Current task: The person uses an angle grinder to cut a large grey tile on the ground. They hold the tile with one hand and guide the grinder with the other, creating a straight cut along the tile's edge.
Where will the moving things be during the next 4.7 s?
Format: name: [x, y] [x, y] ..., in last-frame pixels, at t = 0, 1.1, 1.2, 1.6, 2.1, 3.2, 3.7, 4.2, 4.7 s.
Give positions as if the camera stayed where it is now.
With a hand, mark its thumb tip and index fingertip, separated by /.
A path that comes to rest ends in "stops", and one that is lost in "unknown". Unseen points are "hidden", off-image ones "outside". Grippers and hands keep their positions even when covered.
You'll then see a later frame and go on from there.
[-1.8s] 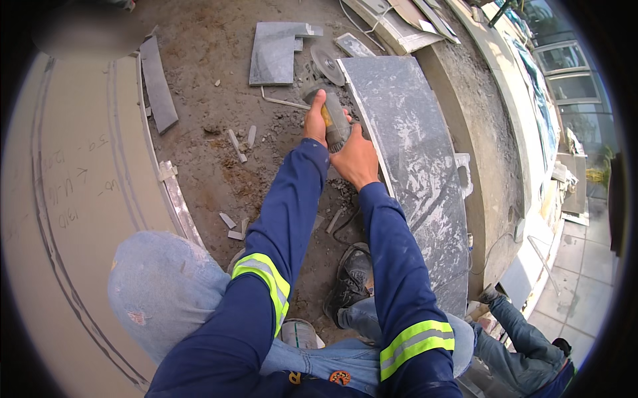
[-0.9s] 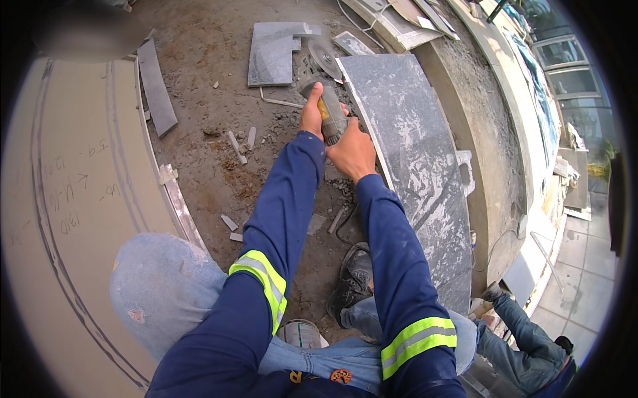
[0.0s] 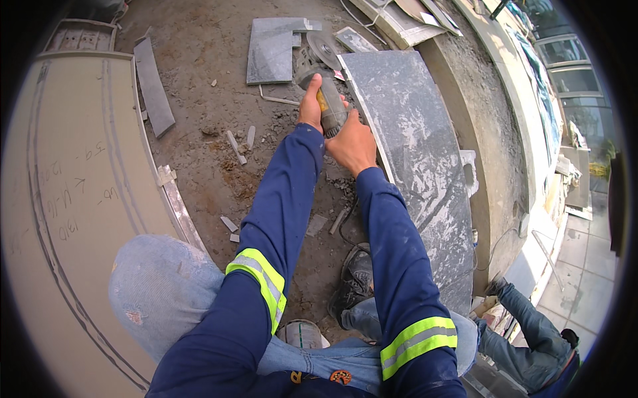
grey and yellow angle grinder: [326, 92] [329, 98] [329, 99] [330, 101] [331, 107] [329, 100] [329, 97] [328, 95] [327, 91]

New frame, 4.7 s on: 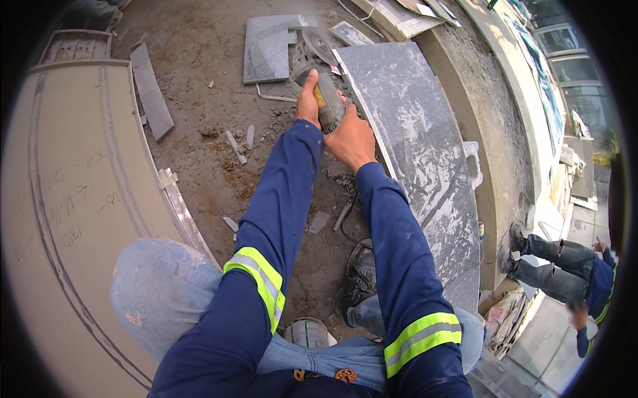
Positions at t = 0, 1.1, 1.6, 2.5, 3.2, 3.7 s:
grey and yellow angle grinder: [324, 87] [328, 99] [330, 103] [328, 97] [325, 89] [325, 92]
left hand: [311, 70]/[331, 83] [315, 80]/[334, 93] [318, 85]/[335, 98] [315, 78]/[334, 92] [311, 72]/[331, 84] [312, 73]/[331, 86]
right hand: [328, 135]/[349, 112] [331, 148]/[352, 125] [331, 153]/[354, 129] [330, 147]/[352, 121] [328, 137]/[349, 113] [327, 140]/[350, 115]

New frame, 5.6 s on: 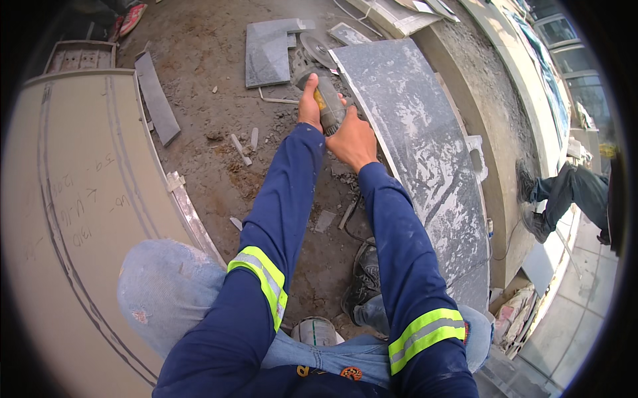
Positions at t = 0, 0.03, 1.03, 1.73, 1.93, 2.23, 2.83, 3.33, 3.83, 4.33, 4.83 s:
right hand: [324, 137]/[351, 113] [324, 136]/[351, 111] [330, 137]/[350, 109] [332, 149]/[353, 124] [330, 150]/[354, 125] [330, 149]/[352, 123] [326, 141]/[351, 119] [325, 137]/[350, 114] [323, 135]/[349, 112] [331, 145]/[349, 118] [328, 144]/[351, 118]

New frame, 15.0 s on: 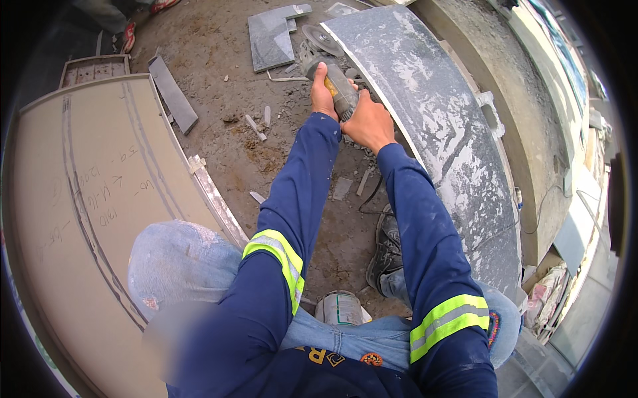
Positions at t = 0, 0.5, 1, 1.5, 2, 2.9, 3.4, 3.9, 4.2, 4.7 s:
right hand: [344, 124]/[362, 98] [338, 119]/[361, 94] [339, 113]/[357, 88] [333, 111]/[358, 86] [341, 119]/[361, 95] [345, 129]/[366, 101] [344, 129]/[365, 103] [342, 123]/[362, 98] [345, 119]/[361, 97] [343, 116]/[359, 94]

